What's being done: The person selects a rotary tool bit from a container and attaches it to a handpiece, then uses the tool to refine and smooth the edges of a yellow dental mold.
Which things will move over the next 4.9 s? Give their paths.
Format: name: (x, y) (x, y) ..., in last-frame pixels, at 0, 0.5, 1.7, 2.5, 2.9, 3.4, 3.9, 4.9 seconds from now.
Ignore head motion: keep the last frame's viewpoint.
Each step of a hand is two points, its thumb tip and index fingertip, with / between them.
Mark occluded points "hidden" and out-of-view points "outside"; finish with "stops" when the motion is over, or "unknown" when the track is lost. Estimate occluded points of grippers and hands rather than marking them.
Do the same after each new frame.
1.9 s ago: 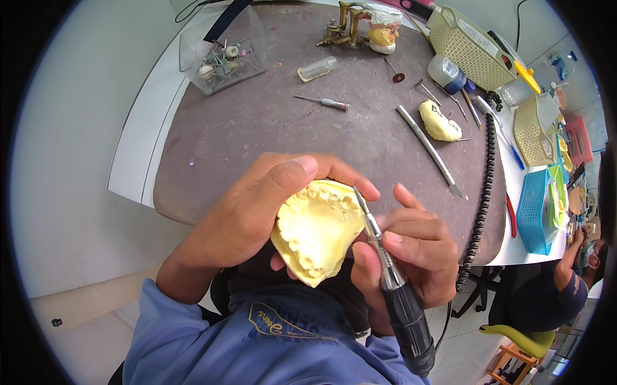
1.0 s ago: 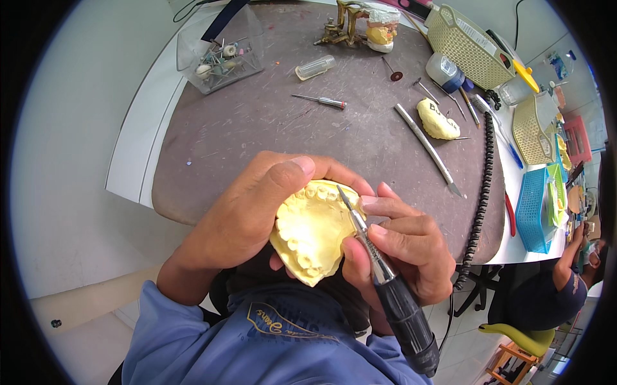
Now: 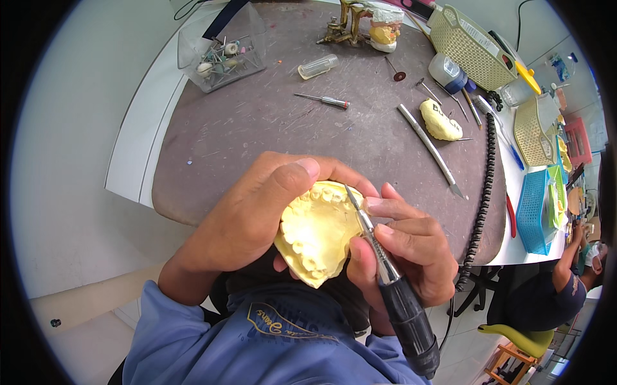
large yellow dental mold: (318, 232) (319, 232) (347, 191) (303, 163) (336, 178) (357, 197) (361, 209) (349, 213)
black and silver rotary handpiece: (395, 292) hidden (425, 288) (426, 293) (438, 291) (422, 283) (422, 285) (426, 297)
left hand: (318, 163)/(352, 201) (319, 164)/(353, 200) (332, 163)/(364, 153) (285, 191)/(329, 137) (363, 246)/(325, 116) (373, 255)/(348, 141) (368, 264)/(357, 156) (335, 217)/(357, 158)

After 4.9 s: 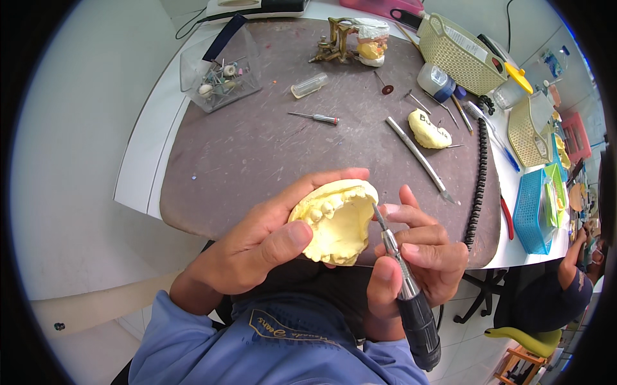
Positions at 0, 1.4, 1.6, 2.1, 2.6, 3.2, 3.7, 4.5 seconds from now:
large yellow dental mold: (335, 220) (302, 175) (302, 175) (302, 175) (302, 175) (302, 175) (303, 181) (314, 200)
black and silver rotary handpiece: (410, 298) (480, 270) (464, 336) (506, 315) (514, 252) (469, 165) (455, 185) (455, 185)
silver craft knife: (420, 158) (420, 158) (420, 158) (420, 158) (420, 158) (420, 158) (449, 175) (338, 281)
left hand: (317, 223)/(346, 170) (313, 260)/(303, 227) (418, 303)/(457, 277) (455, 312)/(483, 287) (474, 287)/(485, 235) (288, 199)/(296, 151) (282, 207)/(315, 145) (313, 243)/(312, 166)
right hand: (356, 261)/(407, 244) (478, 275)/(498, 237) (494, 333)/(458, 323) (487, 332)/(517, 263) (511, 259)/(517, 223) (460, 157)/(472, 144) (453, 188)/(457, 172) (322, 255)/(337, 255)

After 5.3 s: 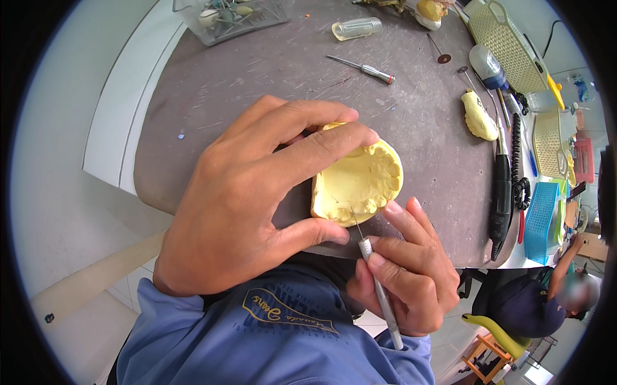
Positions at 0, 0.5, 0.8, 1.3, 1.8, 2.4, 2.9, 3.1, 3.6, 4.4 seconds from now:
silver craft knife: (379, 287) (389, 283) (394, 286) (388, 283) (391, 284) (392, 291) (395, 293) (395, 290) (400, 287) (397, 285)
left hand: (346, 235)/(360, 135) (344, 232)/(361, 136) (348, 233)/(366, 138) (348, 234)/(364, 137) (345, 232)/(366, 136) (341, 235)/(362, 139) (338, 231)/(364, 134) (341, 233)/(366, 132) (342, 236)/(367, 132) (345, 232)/(372, 139)
right hand: (349, 251)/(375, 257) (355, 254)/(378, 256) (358, 263)/(388, 259) (366, 261)/(380, 258) (361, 259)/(381, 254) (364, 258)/(391, 261) (357, 258)/(385, 259) (361, 260)/(389, 260) (362, 259)/(386, 259) (359, 259)/(384, 256)

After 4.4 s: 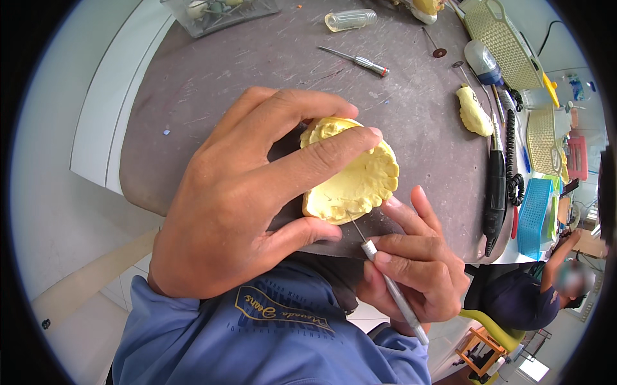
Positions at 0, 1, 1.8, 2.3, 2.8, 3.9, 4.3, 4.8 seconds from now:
large yellow dental mold: (349, 174) (339, 143) (321, 181) (336, 202) (331, 223) (343, 253) (346, 251) (341, 247)
black and silver rotary handpiece: (496, 184) (496, 184) (558, 205) (476, 262) (500, 322) (438, 343) (441, 342) (443, 339)
silver craft knife: (391, 286) (417, 125) (370, 139) stops
left hand: (336, 230)/(364, 134) (324, 193)/(333, 123) (345, 231)/(332, 109) (320, 251)/(372, 114) (321, 258)/(392, 157) (373, 312)/(383, 185) (394, 354)/(371, 173) (373, 338)/(369, 174)
right hand: (351, 257)/(376, 254) (426, 184)/(435, 133) (547, 206)/(560, 190) (456, 289)/(478, 255) (490, 313)/(460, 252) (361, 282)/(415, 280) (365, 279)/(417, 281) (370, 260)/(415, 265)

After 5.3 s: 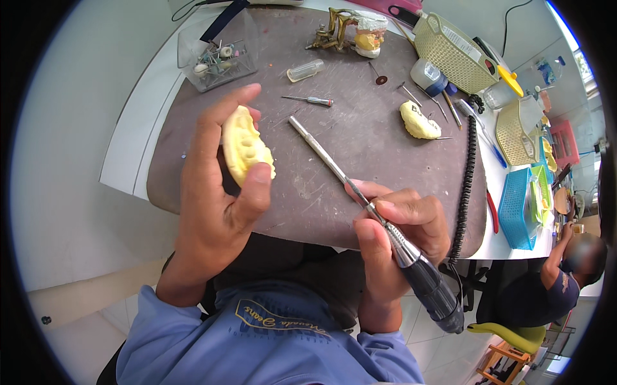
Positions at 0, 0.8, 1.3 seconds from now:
large yellow dental mold: (247, 148) (271, 173) (274, 178)
black and silver rotary handpiece: (413, 262) (392, 267) (400, 259)
left hand: (264, 159)/(248, 92) (305, 201)/(301, 194) (303, 198)/(299, 188)
right hand: (345, 230)/(380, 209) (314, 227)/(331, 213) (317, 231)/(333, 208)

